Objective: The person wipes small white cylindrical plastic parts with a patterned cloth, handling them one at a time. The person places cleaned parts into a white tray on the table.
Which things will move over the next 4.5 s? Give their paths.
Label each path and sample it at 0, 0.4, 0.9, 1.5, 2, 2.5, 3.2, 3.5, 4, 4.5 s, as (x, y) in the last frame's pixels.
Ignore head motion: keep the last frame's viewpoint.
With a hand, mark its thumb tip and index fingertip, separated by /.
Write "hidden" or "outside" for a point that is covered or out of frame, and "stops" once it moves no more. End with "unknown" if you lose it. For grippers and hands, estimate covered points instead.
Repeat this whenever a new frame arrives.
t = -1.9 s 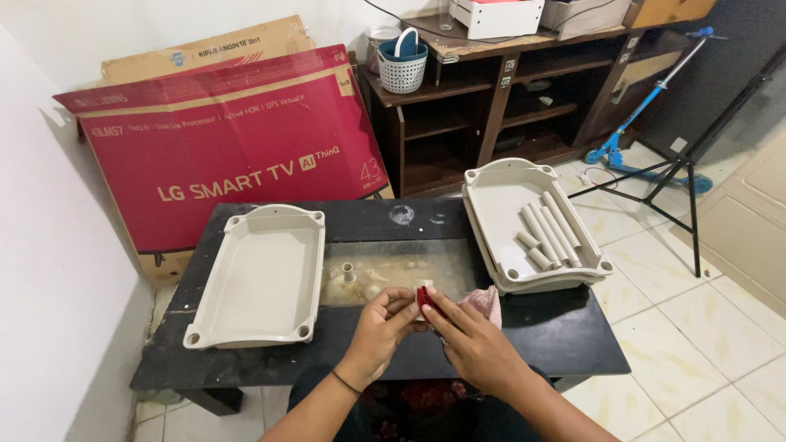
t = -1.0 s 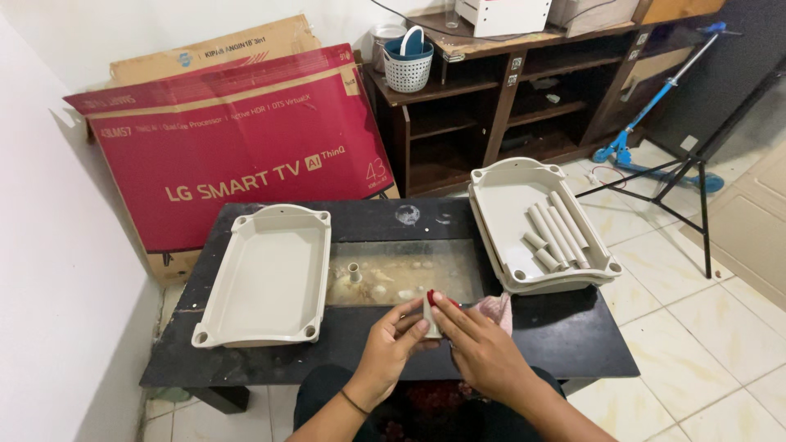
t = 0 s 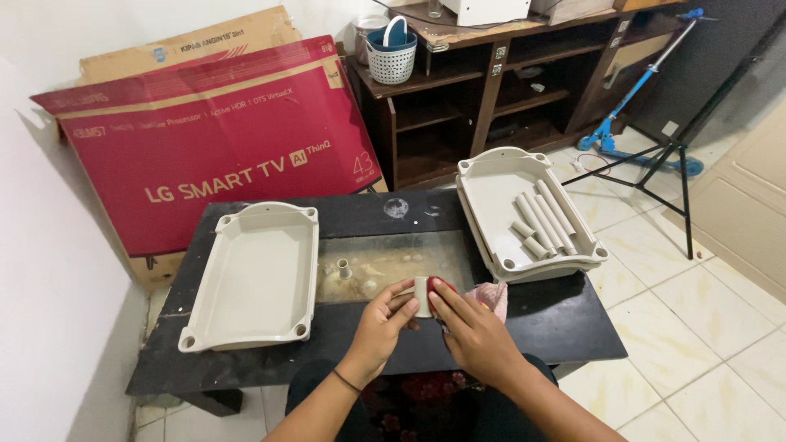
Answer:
short white plastic tube: (421, 297) (434, 307) (435, 312) (430, 309) (427, 308) (428, 307) (427, 301) (422, 295) stops
red and pink patterned cloth: (484, 301) (455, 322) (461, 331) (452, 333) (451, 346) (454, 339) (484, 307) (483, 302) (471, 300) (473, 304)
left hand: (416, 301)/(418, 280) (426, 310)/(428, 290) (429, 315)/(430, 295) (424, 313)/(426, 295) (420, 312)/(425, 293) (423, 312)/(424, 293) (421, 308)/(422, 284) (417, 302)/(418, 280) (415, 300)/(416, 278) (416, 307)/(415, 278)
right hand: (449, 329)/(434, 291) (446, 329)/(447, 302) (457, 306)/(459, 288) (441, 325)/(443, 298) (444, 327)/(436, 303) (449, 325)/(439, 299) (446, 318)/(435, 288) (444, 316)/(431, 286) stops

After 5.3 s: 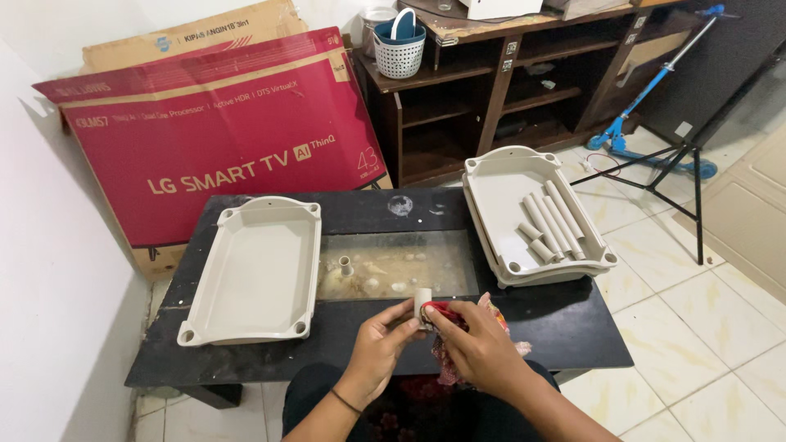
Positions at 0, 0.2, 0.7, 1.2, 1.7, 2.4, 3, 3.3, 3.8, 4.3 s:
short white plastic tube: (421, 307) (426, 315) (424, 313) (426, 315) (423, 315) (423, 316) (428, 321) (425, 325) (420, 325) (420, 321)
red and pink patterned cloth: (473, 322) (478, 320) (451, 338) (447, 339) (450, 336) (451, 342) (453, 347) (477, 330) (480, 337) (478, 339)
left hand: (416, 323)/(422, 301) (419, 324)/(425, 305) (416, 324)/(423, 307) (418, 324)/(425, 308) (420, 326)/(420, 305) (418, 327)/(424, 309) (419, 330)/(430, 312) (422, 330)/(431, 316) (412, 325)/(415, 323) (411, 322)/(418, 320)
right hand: (447, 335)/(430, 306) (448, 331)/(433, 300) (446, 333)/(433, 302) (447, 329)/(436, 298) (447, 337)/(431, 307) (449, 336)/(434, 308) (454, 331)/(441, 301) (451, 339)/(436, 310) (449, 346)/(429, 319) (451, 353)/(428, 330)

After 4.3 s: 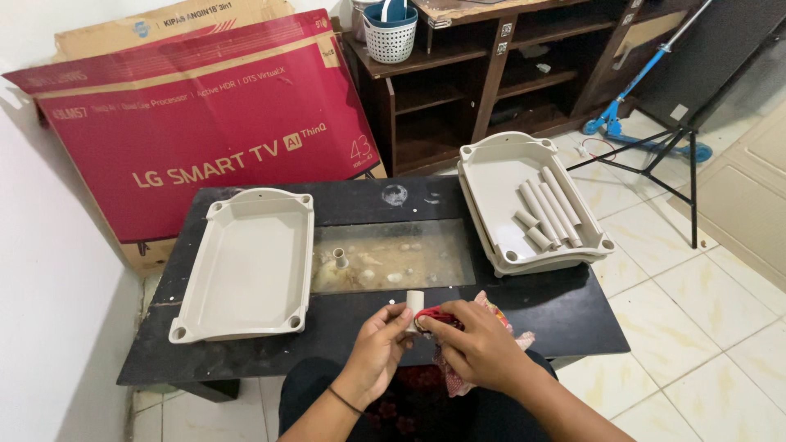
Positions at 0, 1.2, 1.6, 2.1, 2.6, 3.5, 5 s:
short white plastic tube: (415, 309) (416, 310) (418, 311) (419, 310) (419, 309) (420, 288) (422, 306)
red and pink patterned cloth: (474, 327) (452, 358) (454, 356) (457, 346) (486, 318) (452, 331) (465, 329)
left hand: (406, 310)/(413, 308) (409, 312)/(418, 306) (412, 313)/(422, 305) (413, 313)/(423, 304) (413, 311)/(422, 302) (415, 300)/(422, 280) (416, 314)/(425, 298)
right hand: (447, 341)/(424, 319) (434, 332)/(426, 302) (436, 325)/(429, 303) (435, 328)/(425, 308) (439, 323)/(428, 301) (438, 306)/(432, 286) (439, 317)/(431, 296)

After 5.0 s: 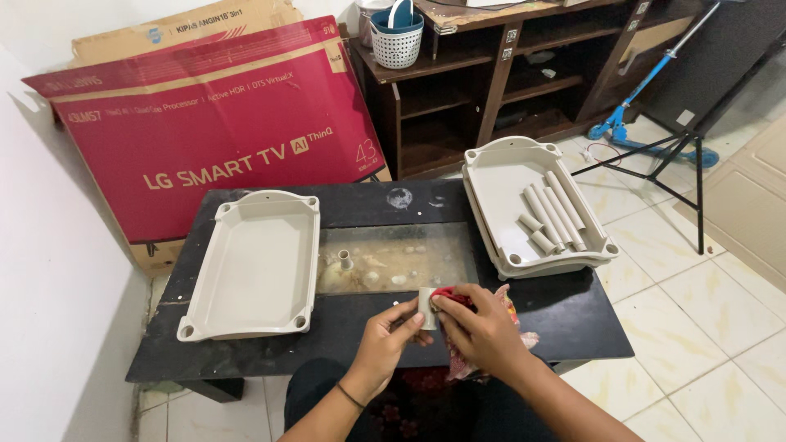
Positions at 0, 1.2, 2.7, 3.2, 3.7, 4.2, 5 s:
red and pink patterned cloth: (469, 331) (463, 328) (454, 351) (456, 361) stops

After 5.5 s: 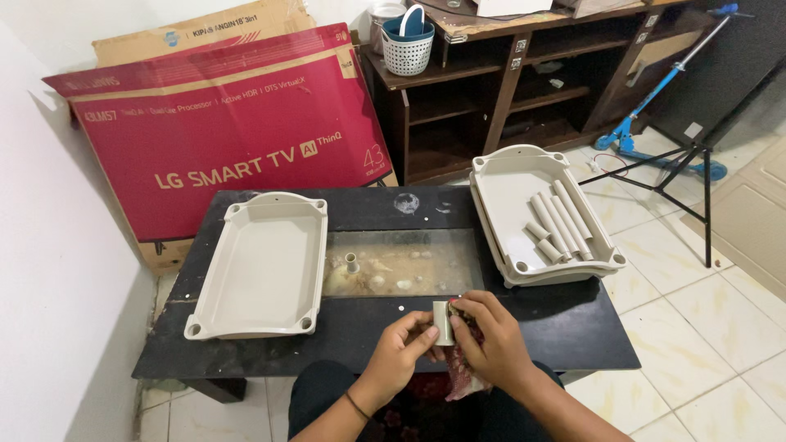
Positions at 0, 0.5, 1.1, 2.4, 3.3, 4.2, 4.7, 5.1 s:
short white plastic tube: (442, 323) (435, 318) (438, 318) (434, 315) stops
left hand: (434, 327)/(446, 323) (429, 323)/(441, 317) (429, 322)/(443, 317) (429, 322)/(435, 312) (424, 318)/(433, 309) (423, 320)/(437, 313) (423, 317)/(439, 319) (423, 318)/(441, 321)
right hand: (453, 322)/(456, 304) (447, 328)/(449, 310) (450, 325)/(449, 309) (448, 333)/(442, 317) stops

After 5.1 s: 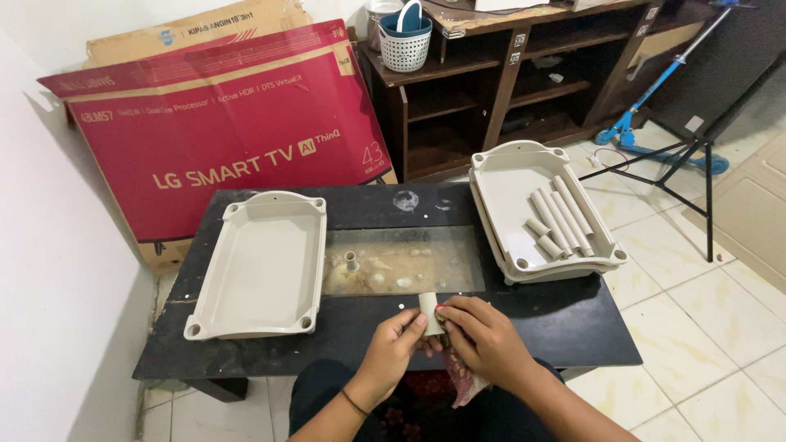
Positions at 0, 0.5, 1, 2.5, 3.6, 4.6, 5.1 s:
red and pink patterned cloth: (463, 372) (459, 373) (464, 374) (468, 379) (466, 375) (462, 358) (464, 354)
left hand: (423, 316)/(441, 319) (421, 315)/(440, 320) (422, 316)/(441, 321) (422, 315)/(437, 311) (427, 318)/(441, 324) (425, 316)/(440, 323) (426, 317)/(443, 302)

